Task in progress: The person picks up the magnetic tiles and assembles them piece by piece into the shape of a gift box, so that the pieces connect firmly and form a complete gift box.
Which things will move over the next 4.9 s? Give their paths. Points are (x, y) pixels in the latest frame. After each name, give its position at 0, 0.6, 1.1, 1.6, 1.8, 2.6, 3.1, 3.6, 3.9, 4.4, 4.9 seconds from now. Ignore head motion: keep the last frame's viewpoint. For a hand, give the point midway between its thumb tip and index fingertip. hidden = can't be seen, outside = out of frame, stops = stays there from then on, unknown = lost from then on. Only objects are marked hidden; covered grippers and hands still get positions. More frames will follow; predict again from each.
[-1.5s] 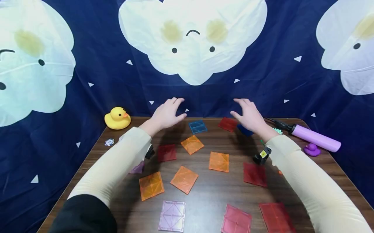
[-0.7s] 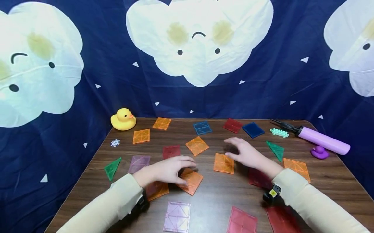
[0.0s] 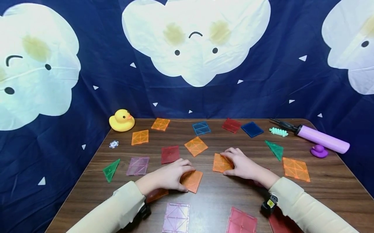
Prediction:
orange square magnetic tile: (191, 181) (198, 170) (201, 166) stops
red square magnetic tile: (259, 183) (259, 183) (259, 183) (259, 183) (259, 183) (259, 183) (260, 178) (258, 183) (253, 189) (234, 193) (212, 197)
left hand: (187, 181) (194, 171) (197, 168) (199, 169) (201, 170) (202, 172) unknown
right hand: (217, 164) (217, 165) (215, 166) (214, 167) (214, 167) (235, 166) (252, 178) (250, 184) (245, 187) (230, 193) (208, 198)

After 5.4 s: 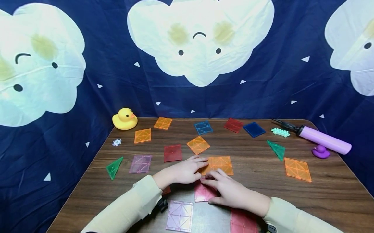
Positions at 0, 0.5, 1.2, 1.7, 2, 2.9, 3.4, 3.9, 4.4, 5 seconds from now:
red square magnetic tile: (244, 221) (244, 221) (244, 223) (242, 221) (242, 214) (228, 190) (227, 190) stops
red square magnetic tile: (284, 222) (284, 222) (284, 222) (284, 222) (284, 222) (284, 222) (284, 222) (284, 222) (284, 220) (262, 185)
left hand: (200, 170) (202, 174) (203, 178) (203, 179) (203, 181) (204, 182) (206, 185) (210, 189) unknown
right hand: (199, 192) (204, 192) (231, 224) (234, 225) (233, 218) (221, 195) (226, 195) (263, 207) (276, 220) (256, 187)

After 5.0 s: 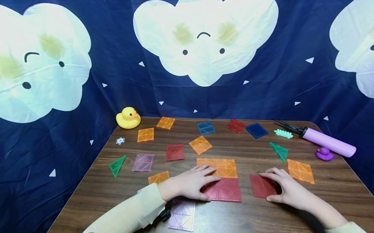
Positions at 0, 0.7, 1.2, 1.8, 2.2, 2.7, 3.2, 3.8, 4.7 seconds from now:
red square magnetic tile: (264, 186) (245, 165) (240, 168) stops
orange square magnetic tile: (300, 171) (300, 171) (300, 171) (297, 170) (296, 172) (277, 184) (262, 194) (248, 191) (244, 189)
right hand: (258, 188) (239, 168) (247, 164) (285, 170) (290, 177) (271, 189) (256, 201) (241, 198) (230, 167)

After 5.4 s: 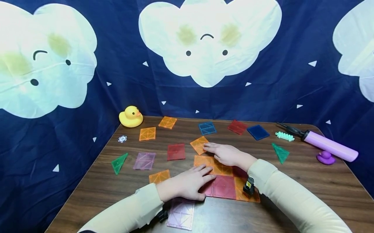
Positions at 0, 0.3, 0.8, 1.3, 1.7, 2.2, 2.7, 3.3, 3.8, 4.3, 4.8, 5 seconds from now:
orange square magnetic tile: (203, 163) (204, 164) (203, 163) (203, 163) (201, 162) (199, 161) stops
red square magnetic tile: (205, 185) (204, 186) (204, 186) (204, 185) (202, 184) (200, 182) (198, 182) stops
orange square magnetic tile: (200, 145) (205, 145) (215, 144) (227, 143) (237, 143) (250, 147) (255, 155) (254, 163) (253, 165) stops
right hand: (204, 152) (209, 153) (220, 153) (230, 153) (240, 153) (253, 156) (260, 166) (259, 176) (256, 179) (253, 176) (253, 172) (253, 156)

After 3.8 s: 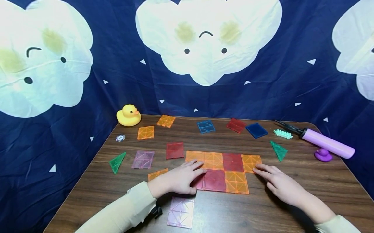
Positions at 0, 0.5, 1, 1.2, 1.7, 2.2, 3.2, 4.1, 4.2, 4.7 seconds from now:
red square magnetic tile: (236, 126) (236, 126) (236, 126) (236, 126) (236, 125) (237, 127) (263, 148) (279, 174) (279, 178) (259, 186)
right hand: (255, 177) (252, 174) (252, 170) (252, 154) (237, 137) (236, 139) (272, 159) (289, 191) (289, 196) (268, 201)

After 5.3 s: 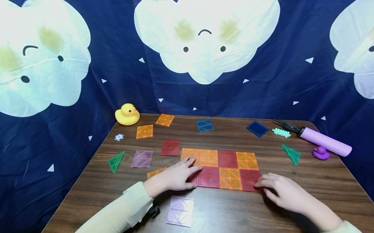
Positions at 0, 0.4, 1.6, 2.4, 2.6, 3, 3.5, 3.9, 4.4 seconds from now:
red square magnetic tile: (171, 148) (171, 148) (190, 137) (209, 141) stops
left hand: (195, 176) (194, 176) (187, 144) (205, 149) (206, 151) (188, 149) (161, 152) (192, 140) (204, 134)
right hand: (254, 189) (237, 160) (227, 167) stops

